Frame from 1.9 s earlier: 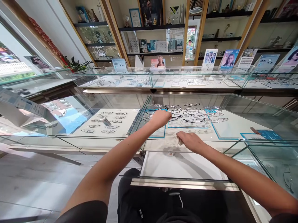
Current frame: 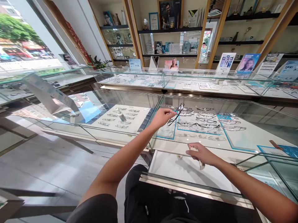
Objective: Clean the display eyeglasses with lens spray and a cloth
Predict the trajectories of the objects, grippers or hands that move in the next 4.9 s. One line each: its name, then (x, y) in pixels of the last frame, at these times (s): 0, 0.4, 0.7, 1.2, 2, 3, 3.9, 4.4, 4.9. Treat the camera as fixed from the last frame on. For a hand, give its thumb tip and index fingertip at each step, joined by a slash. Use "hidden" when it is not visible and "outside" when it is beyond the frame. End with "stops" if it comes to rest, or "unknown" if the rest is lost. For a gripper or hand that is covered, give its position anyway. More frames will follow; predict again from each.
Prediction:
black-framed eyeglasses: (176, 115) (171, 128) (164, 130) (157, 132) (183, 123) (179, 128) (179, 127) (183, 127) (187, 128)
beige cleaning cloth: (200, 162) (177, 132) (162, 138) (147, 136) (172, 126) (170, 128) (171, 129) (172, 130) (165, 126)
left hand: (177, 113)/(175, 117) (170, 124)/(172, 126) (161, 128)/(163, 129) (157, 131)/(158, 135) (184, 123)/(181, 126) (179, 127)/(177, 130) (180, 127)/(178, 129) (179, 129)/(179, 129) (118, 122)/(122, 120)
right hand: (185, 150)/(193, 152) (172, 126)/(172, 131) (161, 128)/(162, 129) (156, 130)/(161, 134) (185, 125)/(186, 128) (183, 134)/(180, 132) (179, 137)/(179, 129) (181, 134)/(179, 130) (183, 133)/(181, 130)

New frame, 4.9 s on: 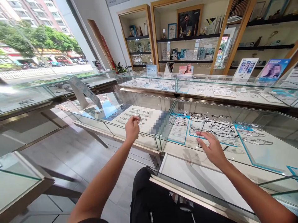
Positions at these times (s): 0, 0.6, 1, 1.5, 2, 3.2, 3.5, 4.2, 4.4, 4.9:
black-framed eyeglasses: (203, 134) (204, 132) (210, 129) (212, 129) (208, 131) (210, 131) (208, 131) stops
beige cleaning cloth: (180, 129) (172, 124) (167, 121) (192, 131) (193, 140) hidden hidden hidden hidden hidden
small white spray bottle: (138, 118) (138, 113) (162, 109) (186, 117) (190, 123) (197, 130) (169, 109) (152, 115) (153, 115) (155, 116)
left hand: (136, 121)/(139, 119) (144, 116)/(141, 117) (167, 111)/(164, 108) (181, 105)/(184, 120) (186, 111)/(185, 130) (193, 125)/(188, 136) (164, 112)/(165, 112) (152, 116)/(149, 117) (153, 117)/(149, 117) (137, 119)/(135, 111)
right hand: (198, 138)/(195, 135) (199, 137)/(197, 134) (204, 133)/(201, 130) (206, 131)/(203, 128) (204, 133)/(198, 132) (209, 131)/(202, 130) stops

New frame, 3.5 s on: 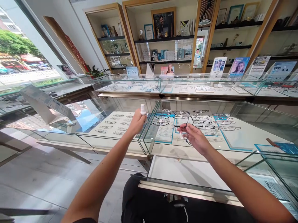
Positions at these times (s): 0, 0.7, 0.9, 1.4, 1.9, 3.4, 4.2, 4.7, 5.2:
black-framed eyeglasses: (186, 127) (185, 129) (185, 129) (185, 128) (185, 129) (185, 130) (184, 130) (183, 131) (181, 132)
beige cleaning cloth: hidden hidden hidden hidden (135, 131) (172, 134) (168, 133) (166, 132) (172, 127)
small white spray bottle: (143, 112) (131, 120) stops
left hand: (145, 115)/(146, 115) (135, 121)/(132, 122) (136, 121)/(132, 122) (118, 127)/(114, 118) (131, 123)/(130, 128) (170, 124)/(170, 130) (168, 126)/(167, 129) (170, 124)/(164, 128) (171, 125)/(167, 129)
right hand: (186, 127)/(181, 127) (185, 128)/(180, 129) (185, 129)/(179, 129) (185, 128)/(180, 129) (184, 128)/(180, 129) (185, 130)/(180, 131) (182, 134)/(177, 139) (182, 134)/(177, 141) (181, 135)/(176, 142)

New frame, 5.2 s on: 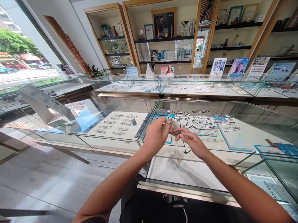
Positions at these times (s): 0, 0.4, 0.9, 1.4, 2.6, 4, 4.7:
black-framed eyeglasses: (180, 132) (181, 132) (181, 134) (181, 132) (186, 127) (188, 104) (189, 104)
beige cleaning cloth: (171, 127) (174, 135) (175, 140) (173, 133) (180, 128) (189, 104) (192, 106)
left hand: (170, 125)/(166, 130) (177, 127)/(178, 132) (178, 128)/(176, 131) (177, 126)/(175, 124) (186, 120)/(186, 123) (187, 89)/(184, 101) (185, 90)/(185, 102)
right hand: (180, 135)/(175, 142) (180, 134)/(178, 142) (179, 135)/(181, 144) (179, 135)/(177, 144) (184, 126)/(181, 135) (186, 105)/(184, 112) (189, 105)/(185, 115)

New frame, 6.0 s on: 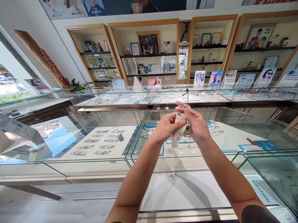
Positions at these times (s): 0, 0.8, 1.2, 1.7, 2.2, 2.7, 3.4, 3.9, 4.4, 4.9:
black-framed eyeglasses: (185, 110) (187, 108) (183, 108) (176, 110) (176, 111) (176, 115) (174, 113) (179, 114) (180, 115) (183, 116)
beige cleaning cloth: (179, 129) (181, 129) (181, 127) (171, 123) (170, 124) (170, 126) (167, 124) (173, 125) (172, 125) (175, 126)
left hand: (188, 121)/(185, 122) (188, 116)/(185, 120) (180, 112)/(180, 119) (170, 106)/(167, 116) (173, 111)/(171, 118) (175, 111)/(171, 117) (174, 111)/(169, 117) (178, 114)/(173, 119) (178, 117)/(172, 120) (180, 113)/(176, 122)
right hand: (184, 108)/(177, 110) (186, 108)/(179, 109) (186, 109)/(181, 109) (185, 121)/(188, 109) (183, 119)/(187, 111) (182, 118)/(180, 119) (180, 118)/(177, 124) (186, 119)/(184, 122) (183, 119)/(181, 121) (182, 113)/(180, 114)

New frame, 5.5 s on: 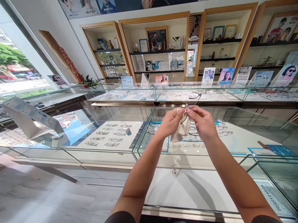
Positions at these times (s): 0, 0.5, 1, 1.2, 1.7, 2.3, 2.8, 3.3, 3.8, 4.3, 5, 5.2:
black-framed eyeglasses: (190, 108) (200, 108) (180, 108) (179, 109) (184, 110) (183, 101) (183, 101) (185, 100) (181, 100) (180, 101) (184, 102) (182, 103)
beige cleaning cloth: (182, 126) (168, 116) (167, 114) (168, 114) (166, 113) (161, 111) (164, 112) (163, 110) (161, 113) (161, 111) (166, 110) (165, 110)
left hand: (186, 109)/(182, 119) (164, 100)/(167, 103) (183, 118)/(176, 99) (184, 119)/(179, 99) (182, 115)/(174, 100) (179, 108)/(165, 96) (182, 107)/(169, 97) (179, 105)/(167, 96) (176, 107)/(161, 96) (174, 106)/(162, 96) (177, 106)/(170, 102) (177, 106)/(169, 102)
right hand: (188, 110)/(187, 112) (204, 102)/(204, 104) (190, 111)/(190, 114) (189, 112)/(188, 117) (192, 113)/(191, 108) (193, 110)/(200, 94) (194, 109)/(199, 96) (195, 108)/(203, 91) (191, 108)/(198, 92) (190, 110)/(197, 95) (191, 107)/(196, 97) (190, 107)/(195, 98)

